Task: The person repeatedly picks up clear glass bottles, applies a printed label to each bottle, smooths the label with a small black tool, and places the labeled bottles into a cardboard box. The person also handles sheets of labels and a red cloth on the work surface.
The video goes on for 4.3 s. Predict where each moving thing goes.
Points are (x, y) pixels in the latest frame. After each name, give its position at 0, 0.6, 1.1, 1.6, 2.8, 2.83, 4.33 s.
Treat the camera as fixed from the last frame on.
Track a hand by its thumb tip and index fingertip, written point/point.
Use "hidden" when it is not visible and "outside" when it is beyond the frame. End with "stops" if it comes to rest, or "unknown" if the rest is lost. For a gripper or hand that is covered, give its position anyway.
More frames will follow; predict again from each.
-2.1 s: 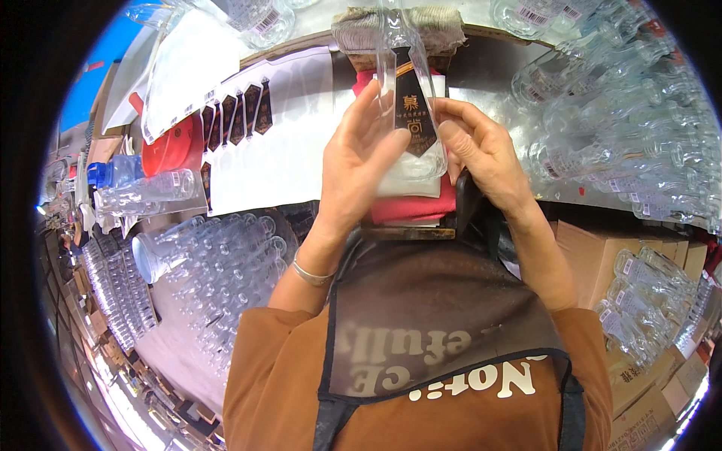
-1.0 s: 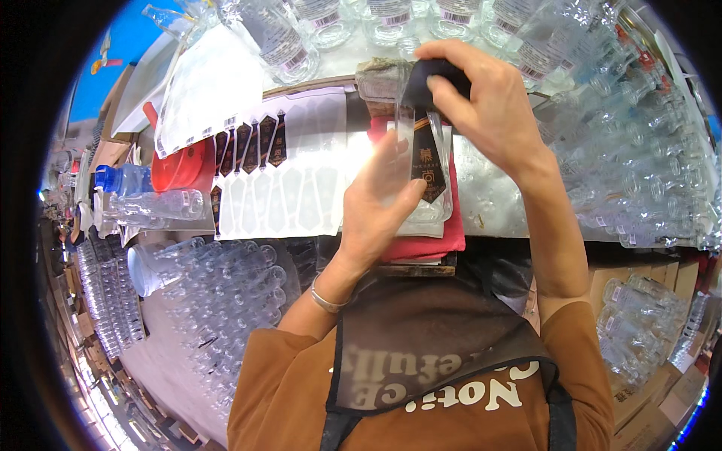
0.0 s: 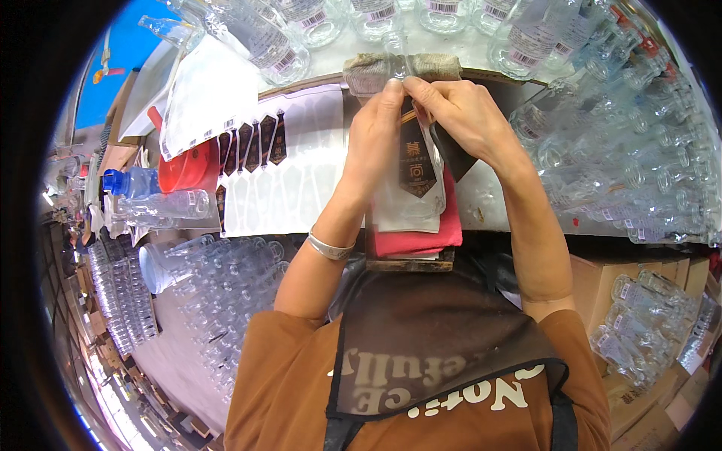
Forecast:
small black squeegee card: (455, 153) (478, 125) (418, 74) (411, 117) (409, 80) (406, 77) (484, 221)
left hand: (389, 82)/(415, 110) (382, 101)/(399, 108) (419, 123)/(402, 101) (430, 220)/(371, 133) unknown
right hand: (404, 86)/(424, 120) (482, 81)/(461, 83) (428, 67)/(412, 46) (427, 132)/(405, 117) (428, 58)/(425, 34) (418, 61)/(413, 36) (465, 157)/(438, 168)

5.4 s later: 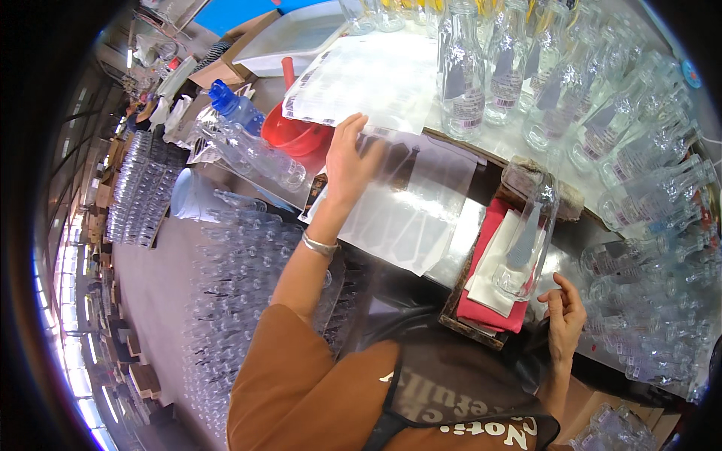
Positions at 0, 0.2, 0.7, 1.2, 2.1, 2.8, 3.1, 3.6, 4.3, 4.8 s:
small black squeegee card: hidden hidden hidden hidden hidden (523, 287) (521, 229) (511, 252) (594, 306) (597, 319)
white backing sheet: (367, 81) (367, 81) (372, 72) (350, 54) (330, 62) (377, 43) (500, 98) (498, 160) (557, 216) (560, 218)
clear barcode label: hidden hidden hidden hidden hidden hidden (476, 118) (439, 146) (397, 233) (397, 233)
left hand: (383, 144)/(368, 119) (414, 138)/(409, 114) (358, 65)/(361, 70) (298, 66)/(301, 68) (329, 47)/(323, 52) (333, 26)/(329, 29) (450, 163)/(435, 144) (413, 153)/(425, 161) (387, 228)/(374, 244) (333, 122)/(332, 103)
right hand: (550, 292)/(554, 275) (547, 289)/(550, 273) (543, 289)/(547, 276) (544, 290)/(547, 275) (550, 290)/(554, 276) (527, 224)/(529, 185) (507, 148)/(483, 125) (525, 177)/(514, 161) (637, 228)/(624, 214) (641, 241)/(625, 225)

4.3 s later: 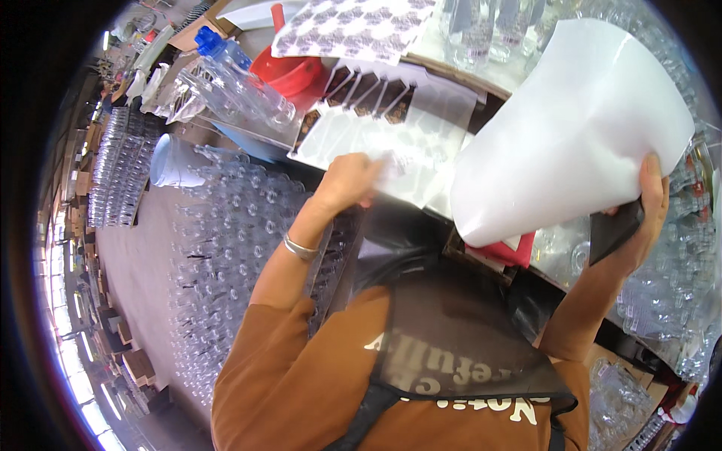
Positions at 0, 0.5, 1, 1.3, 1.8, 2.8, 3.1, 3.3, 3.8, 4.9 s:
clear glass bottle: (532, 177) (532, 177) (532, 177) (532, 177) (532, 177) (532, 177) (532, 177) (532, 177) (540, 162) (536, 172)
small black squeegee card: (613, 231) (615, 245) (556, 206) (666, 299) hidden (561, 318) (566, 296) hidden hidden (535, 244)
white backing sheet: (570, 141) (572, 144) (522, 132) (685, 200) hidden hidden hidden hidden hidden hidden
clear barcode label: (395, 167) (395, 167) (395, 167) (395, 167) (395, 167) (395, 167) (385, 180) (430, 165) (556, 174) (535, 183)
clear barcode label: hidden (303, 45) (515, 134) (567, 144) hidden hidden hidden hidden hidden hidden
left hand: (383, 163)/(368, 182) (326, 61)/(326, 42) (475, 181)/(501, 103) (465, 130)/(434, 24) (462, 107)/(471, 65) (381, 202)/(383, 167) (366, 193)/(366, 188) (409, 155)/(411, 165) (530, 204)/(526, 193) (522, 189)/(546, 159)
right hand: (649, 155)/(634, 143) (652, 170)/(635, 156) (578, 132)/(555, 123) (708, 220)/(690, 184) unknown

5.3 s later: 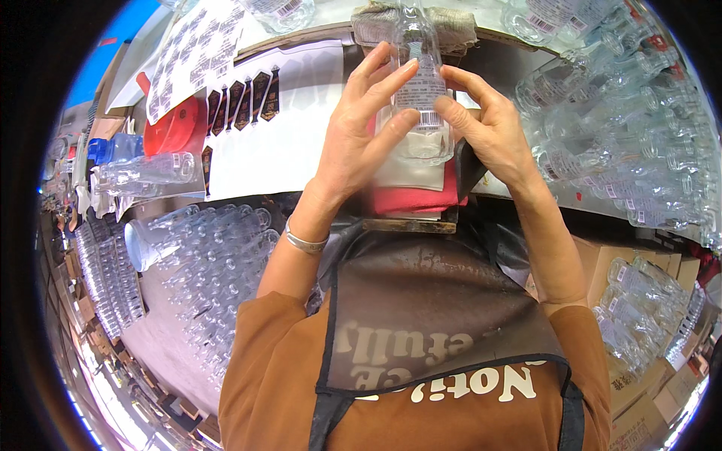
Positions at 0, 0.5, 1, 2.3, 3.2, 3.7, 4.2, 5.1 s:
clear glass bottle: (420, 90) (421, 85) (419, 83) (428, 77) (414, 92) (424, 91) (428, 91) (452, 138)
small black squeegee card: (468, 171) (470, 167) (467, 169) hidden (424, 168) (438, 23) (421, 76) (498, 259)
clear barcode label: (421, 99) (422, 99) (420, 97) (432, 94) (413, 105) (424, 100) (430, 105) (576, 328)
left hand: (416, 117)/(418, 65) (417, 119)/(416, 65) (419, 121)/(416, 65) (443, 163)/(346, 76) (407, 172)/(352, 88) (432, 172)/(351, 87) (431, 172)/(352, 84) (421, 171)/(401, 78)
right hand: (436, 103)/(442, 74) (440, 101)/(442, 73) (439, 106)/(442, 76) (399, 172)/(387, 165) (443, 179)/(428, 162) (444, 27)/(443, 4) (434, 81)/(434, 60) (484, 192)/(509, 133)

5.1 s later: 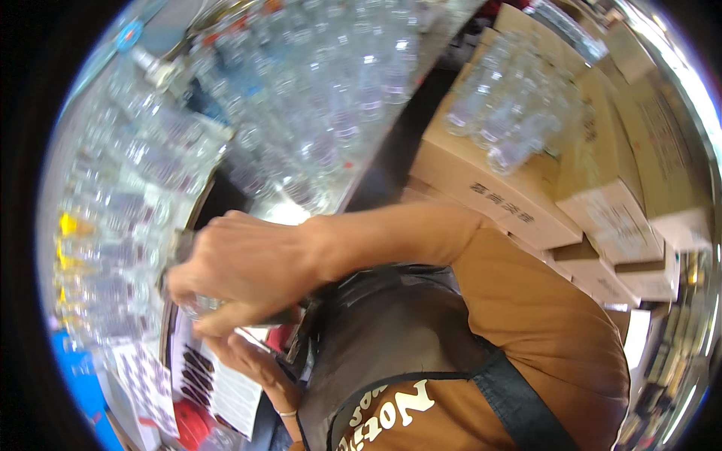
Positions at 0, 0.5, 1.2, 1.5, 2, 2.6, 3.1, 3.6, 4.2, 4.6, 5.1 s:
clear glass bottle: (220, 302) (575, 172) (552, 147) (553, 149) (553, 149) hidden hidden hidden hidden hidden hidden
small black squeegee card: (280, 316) (588, 192) (570, 161) (589, 144) (586, 119) (536, 150) (433, 215) (288, 305) (315, 270) (316, 258) (304, 268)
clear barcode label: (440, 214) (565, 182) (543, 156) (546, 157) (546, 157) hidden hidden hidden hidden hidden hidden
clear glass bottle: hidden hidden hidden hidden (565, 115) (499, 144) (214, 287) (210, 286) (217, 283) stops
black tie-shaped label: (197, 363) (197, 363) (197, 363) (197, 363) (197, 363) (197, 363) (197, 363) (197, 363) (222, 371) (245, 386) (196, 290)
left hand: (225, 332)/(192, 304) (306, 268)/(270, 226) (339, 231)/(311, 199) (330, 232)/(308, 203) (312, 245)/(287, 216) (363, 272)/(300, 204) (207, 286)/(192, 280) (222, 305)/(204, 295) (264, 365)/(230, 367) (266, 392)/(256, 387) (225, 303)/(212, 290)
right hand: (211, 327)/(197, 294) (590, 146)/(594, 143) (564, 123)/(573, 121) (580, 107)/(589, 106) (571, 96)/(581, 96) (537, 57)/(542, 44) (234, 285)/(217, 259) (249, 296)/(224, 268) (266, 248)/(254, 242) (267, 240)/(260, 237) (253, 251)/(249, 248)

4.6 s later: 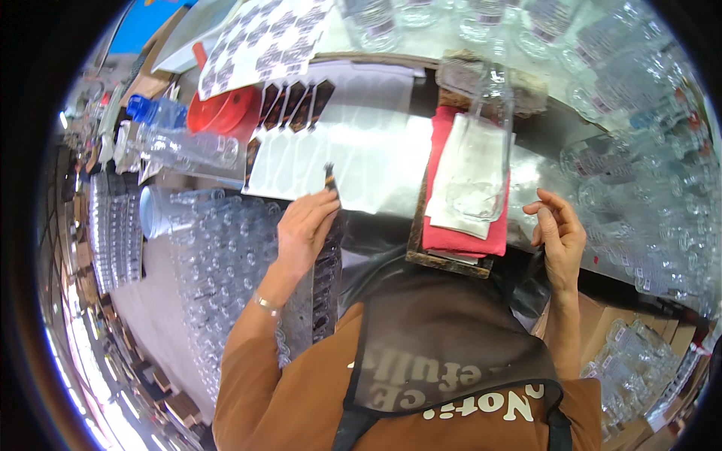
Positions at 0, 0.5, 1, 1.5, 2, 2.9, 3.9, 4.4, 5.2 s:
small black squeegee card: (532, 268) (529, 266) (522, 180) (522, 177) (513, 187) (516, 183) (507, 255) (508, 254) (519, 78)
black tie-shaped label: (331, 184) (501, 141) (487, 155) stops
left hand: (332, 210)/(334, 197) (482, 179)/(502, 164) (485, 176)/(498, 120) (488, 178)/(490, 111) (484, 159)/(492, 98) (485, 155)/(485, 91) (476, 172)/(457, 125) (472, 167)/(454, 125) (483, 186)/(459, 125)
right hand: (543, 208)/(538, 191) (537, 199)/(530, 185) (501, 97)/(499, 116) (514, 91)/(498, 119) (501, 107)/(495, 111) (505, 107)/(493, 113) (495, 180)/(497, 154) (503, 176)/(495, 154) (522, 84)/(515, 57)

